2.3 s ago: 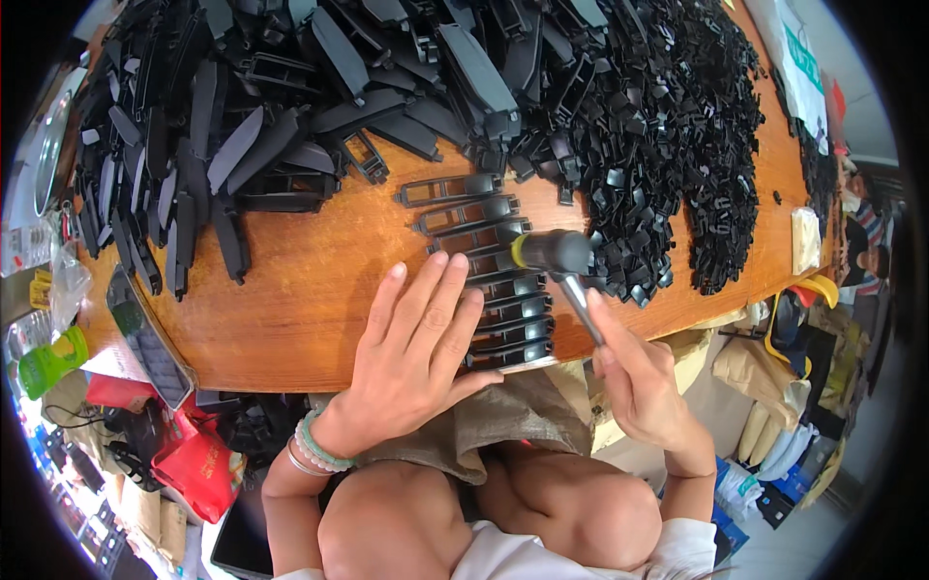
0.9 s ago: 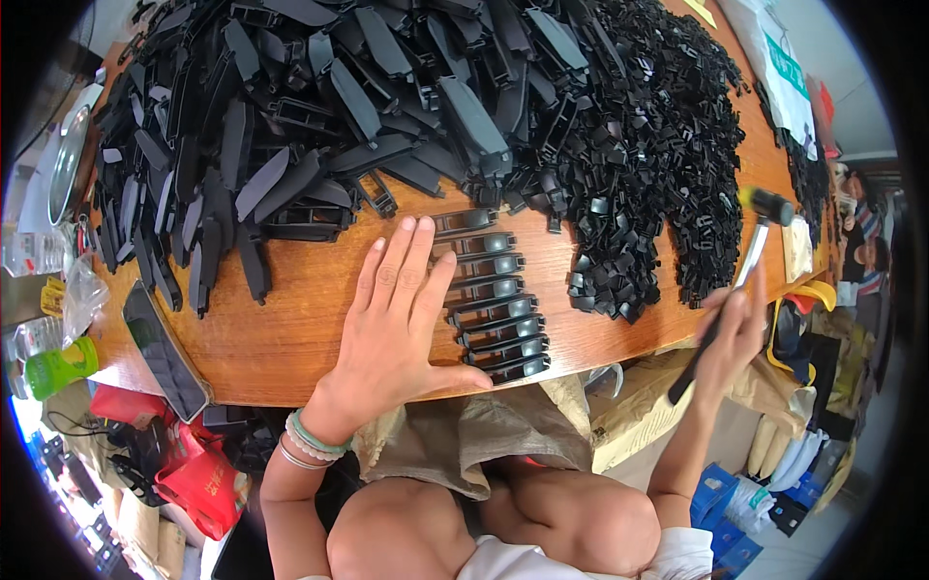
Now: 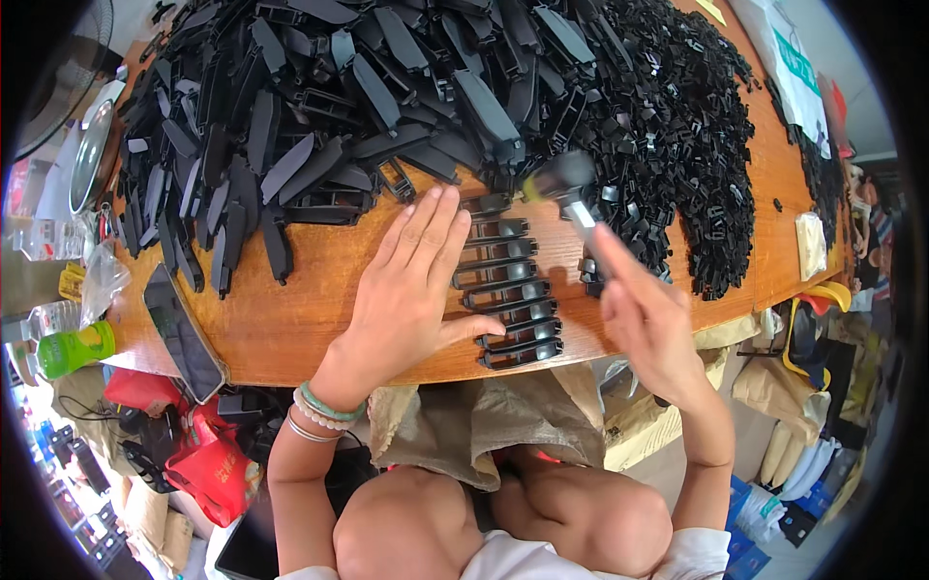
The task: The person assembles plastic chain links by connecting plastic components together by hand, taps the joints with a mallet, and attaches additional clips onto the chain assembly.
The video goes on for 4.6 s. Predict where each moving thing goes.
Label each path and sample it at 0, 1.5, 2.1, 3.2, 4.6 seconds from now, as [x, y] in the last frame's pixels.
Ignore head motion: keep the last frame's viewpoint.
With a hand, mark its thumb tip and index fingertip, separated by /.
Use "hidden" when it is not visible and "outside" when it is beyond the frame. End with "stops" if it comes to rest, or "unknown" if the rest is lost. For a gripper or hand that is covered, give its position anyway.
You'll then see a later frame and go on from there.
small mallet with black grip: [588, 229] [772, 267] stops
left hand: [491, 328]/[469, 210] [424, 353]/[437, 315] [487, 375]/[493, 356] [473, 367]/[483, 349] [474, 365]/[480, 353]
right hand: [617, 291]/[610, 224] [572, 283]/[578, 246] [703, 287]/[713, 271] [687, 320]/[697, 307] [679, 319]/[689, 303]

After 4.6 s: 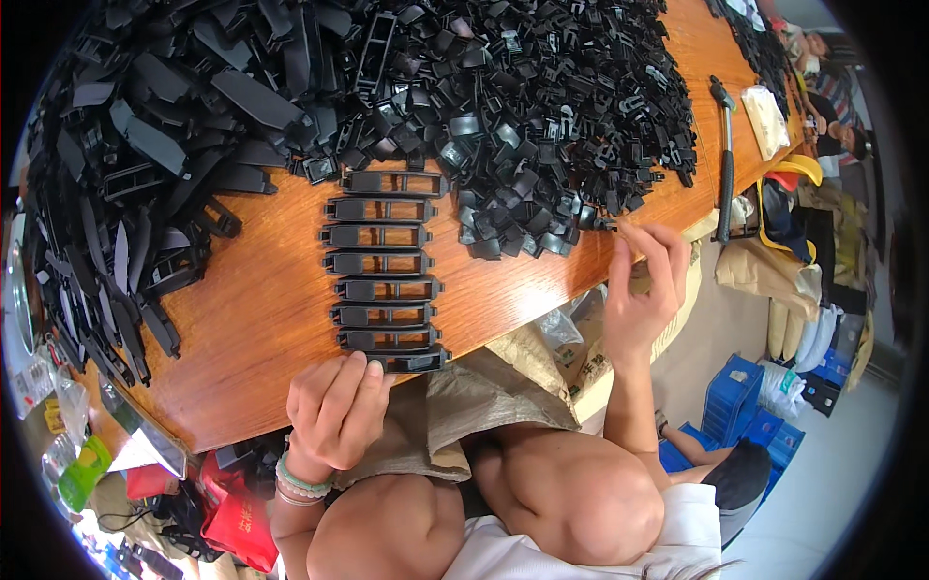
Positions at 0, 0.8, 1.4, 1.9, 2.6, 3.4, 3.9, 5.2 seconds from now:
left hand: [379, 374]/[373, 365] [388, 372]/[378, 366] [385, 375]/[375, 369] [397, 376]/[377, 355] [396, 371]/[379, 348] [391, 375]/[374, 350] [426, 384]/[372, 312] [419, 380]/[369, 312]
right hand: [619, 247]/[626, 227] [431, 367]/[420, 347] [633, 224]/[640, 209] [576, 264]/[586, 257] [416, 337]/[403, 311] [628, 192]/[646, 170] [442, 302]/[449, 288] [642, 223]/[647, 203]

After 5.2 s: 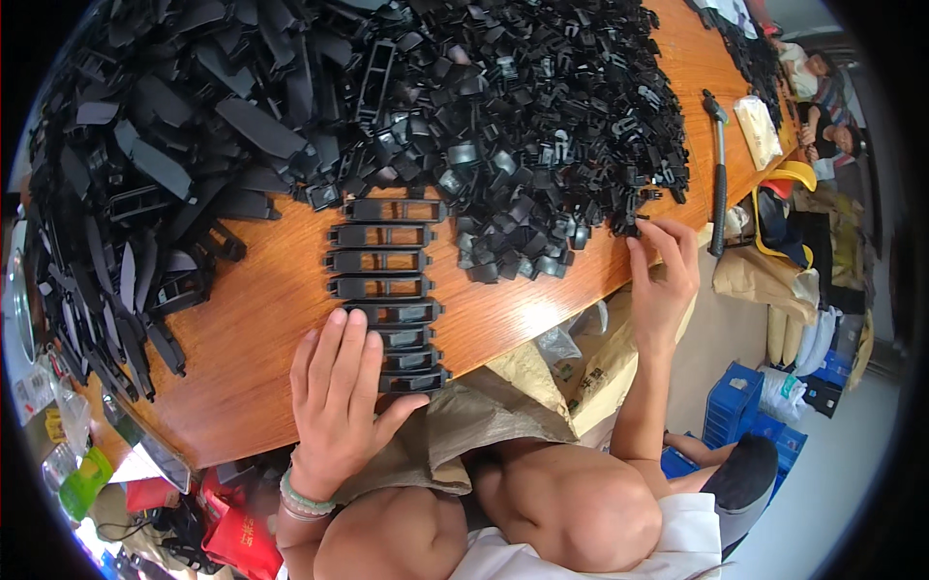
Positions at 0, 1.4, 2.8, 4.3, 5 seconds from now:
left hand: [421, 399]/[372, 334] [441, 399]/[374, 306] [439, 396]/[370, 310] [438, 398]/[371, 309] [432, 393]/[370, 305]
right hand: [636, 241]/[642, 222] [649, 235]/[651, 214] [640, 226]/[635, 199] [471, 257]/[463, 230] [614, 244]/[630, 233]

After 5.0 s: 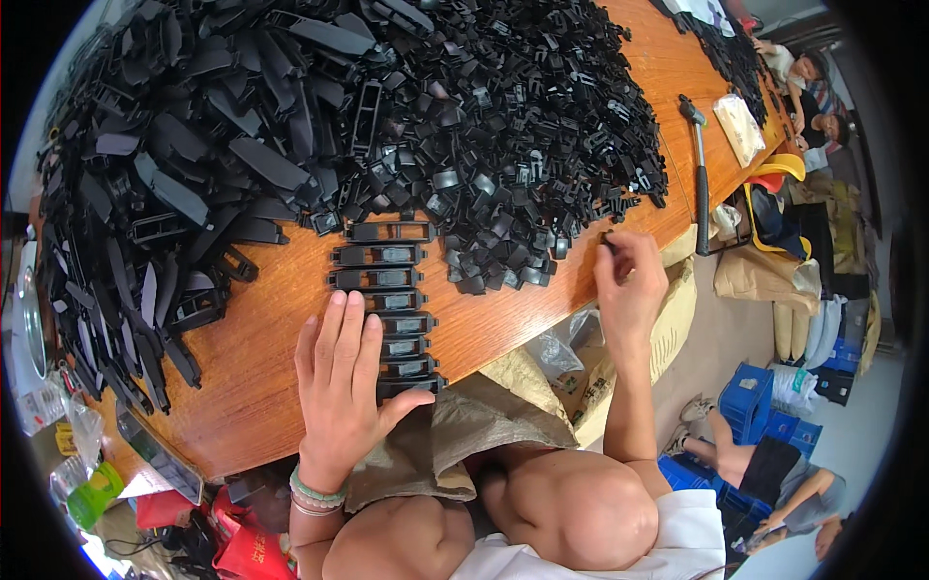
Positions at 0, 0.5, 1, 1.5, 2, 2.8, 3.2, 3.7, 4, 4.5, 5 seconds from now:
row of black plastic links: [389, 309] [405, 300] [402, 302] [396, 305] [377, 311] [366, 314] [358, 309] [358, 305] [353, 303] [383, 298] [398, 295]
small square black plastic cap: hidden hidden hidden [408, 133] hidden hidden hidden [415, 358] [413, 346] [409, 324] [408, 305]
left hand: [432, 398]/[373, 318] [441, 398]/[383, 317] [443, 396]/[381, 321] [432, 402]/[369, 330] [447, 415]/[422, 392] [396, 403]/[388, 395] [390, 408]/[385, 402] [389, 399]/[376, 419] [391, 406]/[381, 409] [399, 387]/[384, 390] [420, 401]/[388, 351]
right hand: [599, 253]/[612, 240] [425, 230]/[428, 221] [418, 210]/[418, 202] [408, 167]/[403, 151] [569, 326]/[494, 402] [552, 385]/[480, 424] [547, 350]/[478, 409] [543, 335]/[473, 396] [489, 378]/[445, 396] [537, 295]/[467, 359] [551, 240]/[475, 343]

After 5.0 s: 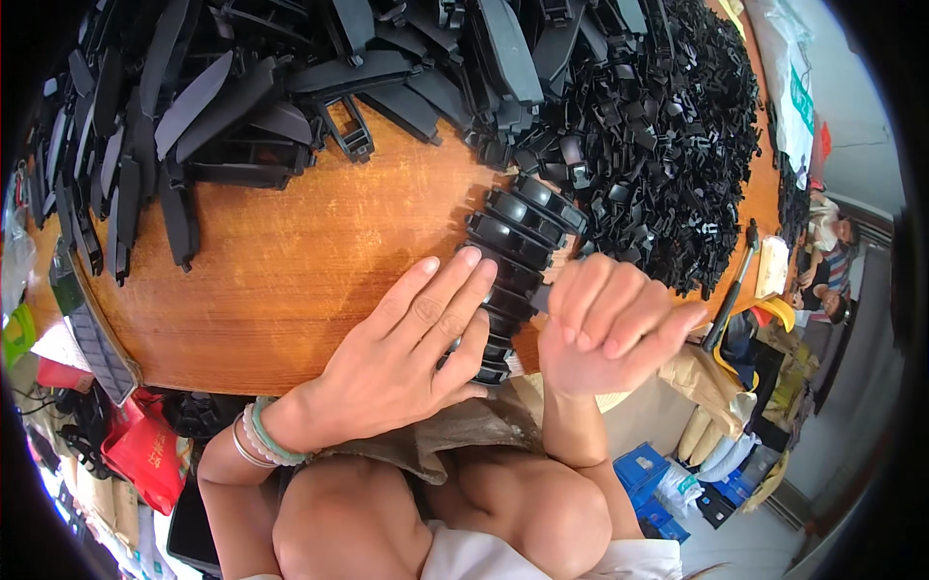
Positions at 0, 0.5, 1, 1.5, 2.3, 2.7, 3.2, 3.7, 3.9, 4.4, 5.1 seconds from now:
row of black plastic links: [511, 273] [514, 269] [511, 269] [508, 277] [510, 277] [517, 279] [525, 281] [526, 297] [523, 294] [463, 386] hidden
small square black plastic cap: [541, 297] hidden hidden hidden [555, 236] [563, 227] [573, 217] [633, 303] [651, 333] hidden hidden
left hand: [468, 387]/[467, 325] [486, 398]/[482, 319] [484, 386]/[478, 311] [490, 388]/[475, 283] [490, 395]/[505, 265] [505, 399]/[500, 269] [529, 385]/[524, 238] [533, 386]/[557, 233] [535, 377]/[568, 223] [480, 445]/[474, 327] [477, 396]/[506, 329]
right hand: [711, 319]/[603, 368] [704, 292]/[596, 338] [699, 255]/[586, 309] [704, 236]/[601, 292] [727, 239]/[626, 286] [680, 228]/[592, 284] [728, 219]/[638, 267] [756, 274]/[680, 314] [764, 355]/[693, 389] [718, 404]/[635, 427] [590, 361]/[583, 352]

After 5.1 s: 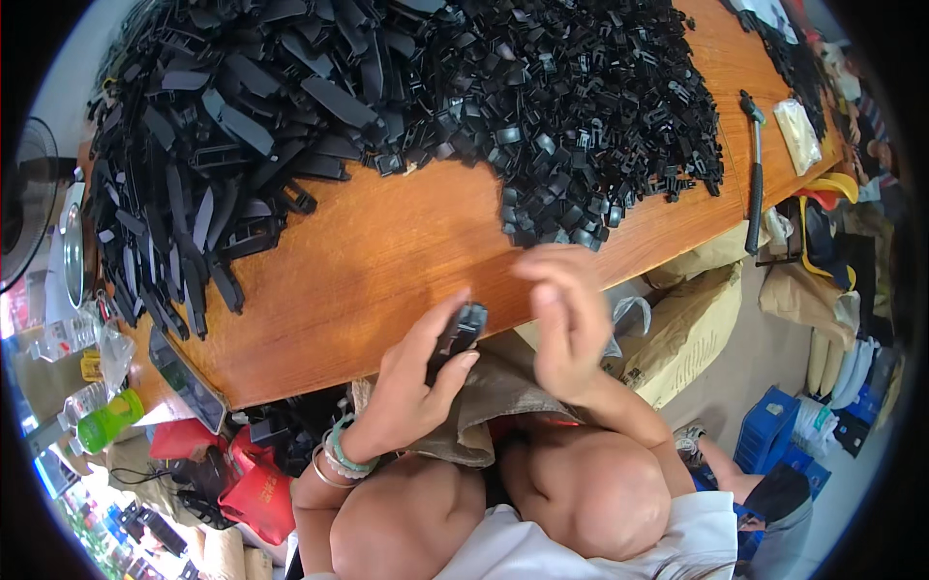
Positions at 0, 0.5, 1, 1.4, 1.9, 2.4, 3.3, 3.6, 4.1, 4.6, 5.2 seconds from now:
long black plastic link: [456, 341] [451, 303] [447, 302] [442, 298] [415, 291] [415, 293] [390, 269] stops
long black plastic link: [338, 101] [338, 101] [338, 101] [338, 101] [338, 101] [338, 101] [352, 119] [297, 221] [332, 290] [399, 336] [421, 331]
small black plastic clip: hidden [575, 236] [475, 270] [476, 264] [448, 263] [431, 274] hidden hidden hidden hidden hidden
small black plastic clip: hidden hidden hidden hidden hidden hidden hidden hidden hidden [427, 275] [431, 305]
left hand: [458, 354]/[455, 286] [440, 317]/[463, 273] [429, 300]/[472, 269] [429, 299]/[455, 256] [394, 283]/[444, 257] [414, 305]/[432, 257] [324, 145]/[337, 96] [320, 238]/[298, 194] [359, 308]/[333, 276] [405, 353]/[417, 280] [430, 345]/[426, 267]
right hand: [536, 290]/[525, 283] [577, 251]/[585, 234] [486, 286]/[488, 270] [477, 278]/[471, 262] [470, 264]/[460, 249] [444, 289]/[435, 267] [448, 175]/[433, 159] [446, 187]/[439, 172] [410, 175]/[409, 167] [440, 275]/[433, 259] [449, 331]/[441, 299]

